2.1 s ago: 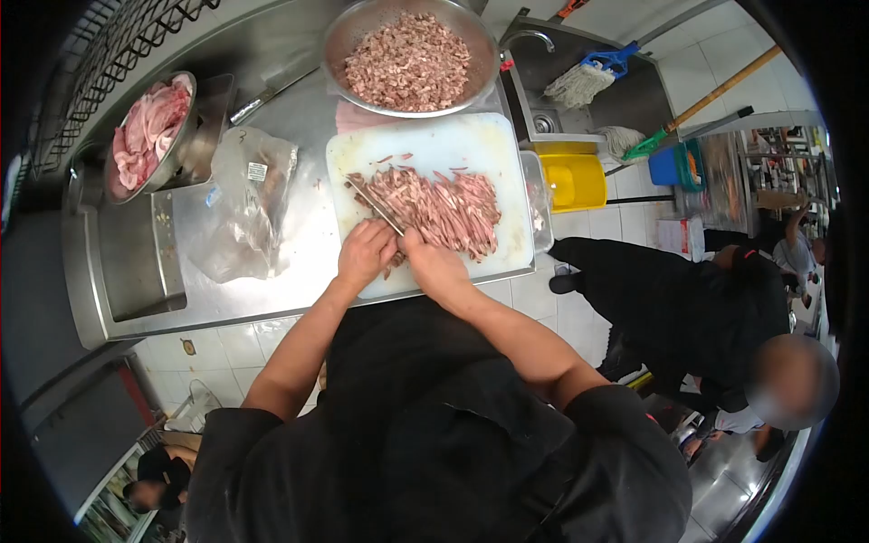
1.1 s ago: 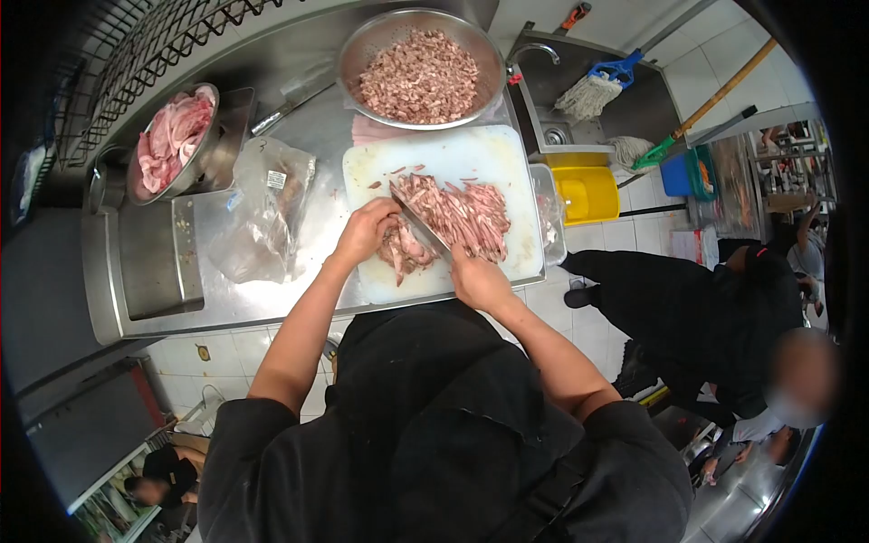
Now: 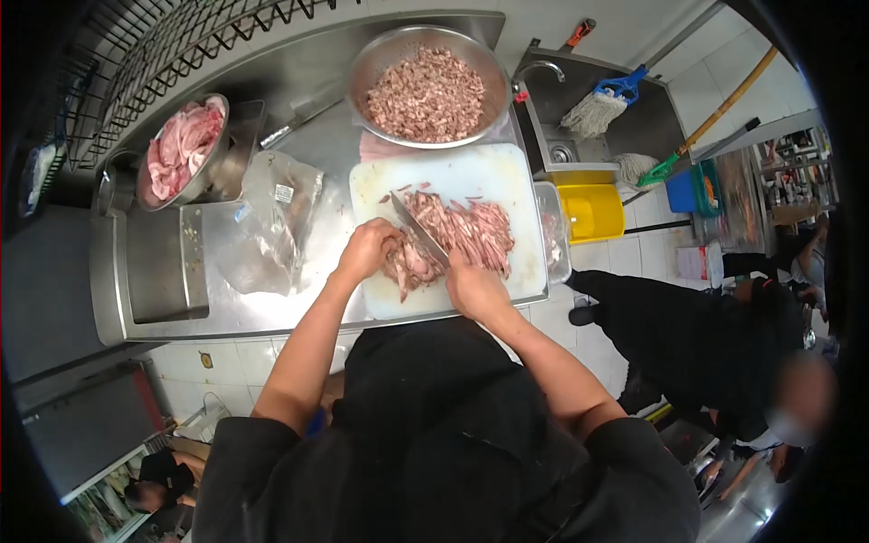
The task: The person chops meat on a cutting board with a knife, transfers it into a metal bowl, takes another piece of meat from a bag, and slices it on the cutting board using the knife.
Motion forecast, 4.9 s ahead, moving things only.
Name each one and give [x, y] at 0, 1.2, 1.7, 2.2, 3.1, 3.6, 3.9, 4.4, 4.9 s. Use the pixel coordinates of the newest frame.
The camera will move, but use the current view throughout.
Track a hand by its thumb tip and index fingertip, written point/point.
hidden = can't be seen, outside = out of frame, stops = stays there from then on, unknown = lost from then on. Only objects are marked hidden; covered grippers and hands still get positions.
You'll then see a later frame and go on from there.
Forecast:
steel chef's knife: [425, 238] [415, 251] [417, 258] [418, 248] [409, 249] [414, 249] [417, 253] stops
left hand: [392, 238]/[397, 233] [402, 268]/[406, 259] [406, 271]/[409, 258] [408, 270]/[410, 260] [406, 269]/[408, 262] [392, 267]/[394, 262] [389, 250]/[390, 244] [394, 261]/[395, 247] [401, 276]/[392, 253]
right hand: [454, 273]/[457, 262] [444, 282]/[446, 274] [455, 293]/[455, 283] [451, 283]/[451, 272] [436, 273]/[438, 264] [444, 289]/[448, 272] [449, 286]/[451, 273] stops

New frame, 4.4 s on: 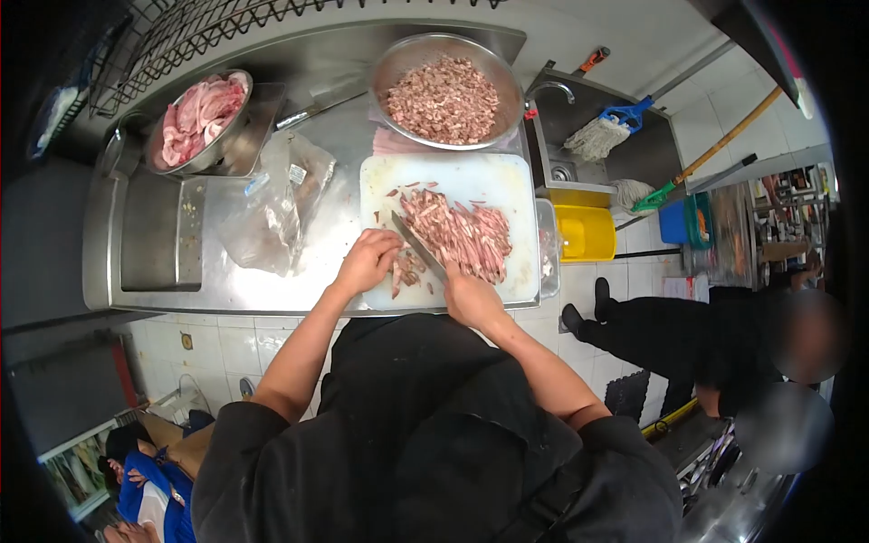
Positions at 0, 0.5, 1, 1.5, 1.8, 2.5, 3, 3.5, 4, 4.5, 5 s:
steel chef's knife: [422, 251] [421, 250] [425, 252] [424, 249] [419, 251] [410, 249] [406, 249] [413, 243] [413, 259] [407, 251] [399, 250]
left hand: [397, 253]/[399, 240] [401, 269]/[395, 245] [402, 267]/[403, 258] [398, 261]/[399, 250] [399, 254]/[399, 239] [396, 254]/[399, 246] [395, 251]/[398, 245] [394, 265]/[395, 257] stops
right hand: [450, 284]/[454, 271] [450, 283]/[453, 272] [455, 280]/[457, 271] [454, 287]/[456, 277] [450, 282]/[451, 273] [445, 284]/[444, 275] [428, 279]/[433, 271] [434, 275]/[440, 266] [445, 291]/[445, 280] [434, 283]/[433, 275] [423, 280]/[425, 268]

